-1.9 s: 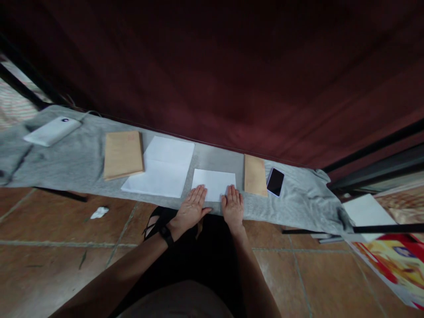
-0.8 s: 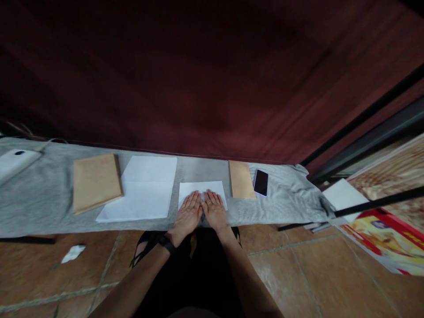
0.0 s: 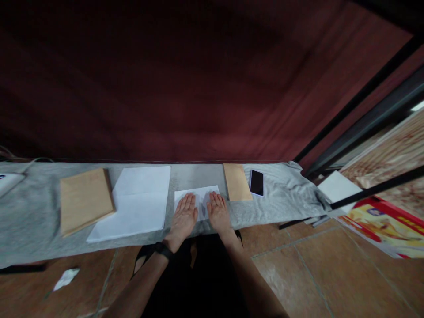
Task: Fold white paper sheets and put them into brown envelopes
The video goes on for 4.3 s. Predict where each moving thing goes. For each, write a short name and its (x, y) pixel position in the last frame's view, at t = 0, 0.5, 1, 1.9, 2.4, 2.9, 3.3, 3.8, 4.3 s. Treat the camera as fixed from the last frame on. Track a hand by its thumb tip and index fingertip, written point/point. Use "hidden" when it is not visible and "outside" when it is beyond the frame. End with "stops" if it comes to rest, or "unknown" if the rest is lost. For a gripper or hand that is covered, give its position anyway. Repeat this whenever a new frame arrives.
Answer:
left hand: (195, 210)/(195, 196) (197, 205)/(198, 193) (192, 203)/(188, 192) (191, 203)/(191, 192) (191, 203)/(188, 191) (191, 203)/(186, 192) (192, 203)/(186, 192) (195, 209)/(192, 196) (200, 225)/(194, 210)
right hand: (209, 205)/(210, 195) (201, 201)/(202, 192) (206, 197)/(211, 188) (196, 200)/(197, 192) (206, 196)/(211, 187) (211, 199)/(217, 189) (210, 212)/(213, 201) (216, 214)/(219, 202) (216, 214)/(219, 202)

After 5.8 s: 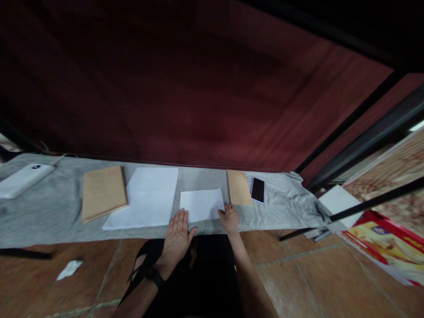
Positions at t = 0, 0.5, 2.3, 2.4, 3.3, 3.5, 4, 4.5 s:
folded white paper sheet: (202, 205) (204, 188) (195, 209) (196, 211) (196, 212) (196, 213) (196, 212) (197, 209)
left hand: (194, 228)/(187, 212) (190, 227)/(185, 211) (190, 197)/(189, 190) (188, 198)/(185, 188) (204, 206)/(206, 196) (198, 206)/(199, 196) (172, 233)/(188, 220) (185, 223)/(187, 221)
right hand: (221, 211)/(222, 210) (225, 196)/(223, 194) (213, 227)/(206, 225) (214, 230)/(206, 225) (213, 230)/(204, 225) (213, 230)/(204, 225) (213, 229)/(205, 224) (212, 224)/(209, 223)

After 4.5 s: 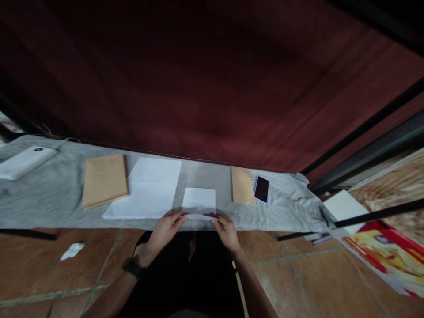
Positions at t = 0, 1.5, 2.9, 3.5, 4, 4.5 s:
left hand: (186, 217)/(187, 216) (188, 196)/(185, 197) (188, 196)/(186, 196) (185, 197)/(185, 195) (207, 203)/(205, 194) (199, 204)/(195, 192)
right hand: (213, 221)/(210, 219) (214, 200)/(217, 201) (200, 203)/(201, 194) (203, 204)/(209, 194) stops

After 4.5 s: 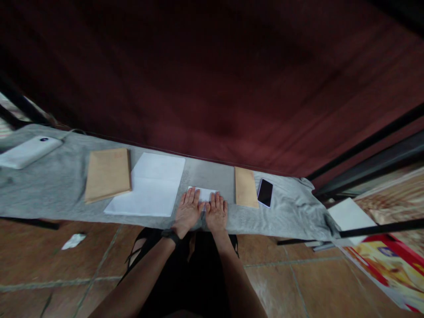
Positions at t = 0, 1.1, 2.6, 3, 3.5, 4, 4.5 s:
left hand: (201, 204)/(197, 192) (198, 205)/(198, 192) (201, 204)/(196, 191) (193, 208)/(188, 195) (209, 217)/(208, 204) (201, 218)/(194, 202) (204, 214)/(203, 199)
right hand: (208, 205)/(212, 195) (202, 204)/(203, 195) (211, 211)/(213, 201) stops

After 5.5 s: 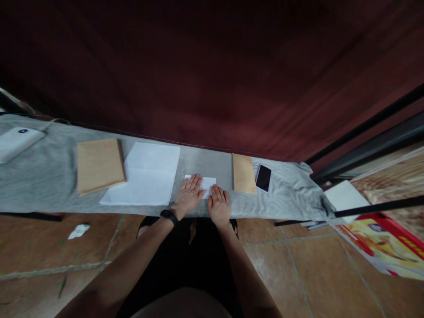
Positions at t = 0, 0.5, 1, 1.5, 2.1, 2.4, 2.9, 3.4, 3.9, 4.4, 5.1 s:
left hand: (203, 191)/(201, 179) (202, 192)/(200, 180) (201, 192)/(200, 180) (201, 192)/(200, 180) (202, 192)/(195, 178) (197, 192)/(191, 180) (206, 203)/(208, 191) (207, 212)/(211, 197) stops
right hand: (210, 198)/(211, 188) (208, 193)/(208, 184) (206, 189)/(208, 180) (212, 192)/(214, 182) (212, 192)/(214, 182) (212, 192)/(214, 182) (213, 192)/(214, 182) (213, 193)/(214, 183) (215, 194)/(215, 185) (216, 194)/(215, 185) (209, 203)/(208, 194)

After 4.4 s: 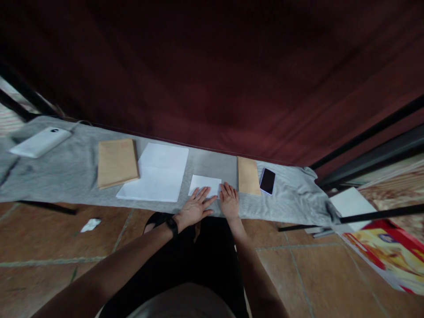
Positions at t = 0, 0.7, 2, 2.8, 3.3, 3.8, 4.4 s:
left hand: (212, 212)/(216, 197) (212, 212)/(214, 198) (222, 197)/(222, 187) (207, 191)/(205, 179) stops
right hand: (221, 194)/(221, 185) (215, 202)/(214, 193) (216, 205)/(216, 194) (217, 196)/(216, 188) (215, 189)/(216, 181) (216, 189)/(218, 181) (220, 192)/(222, 186)

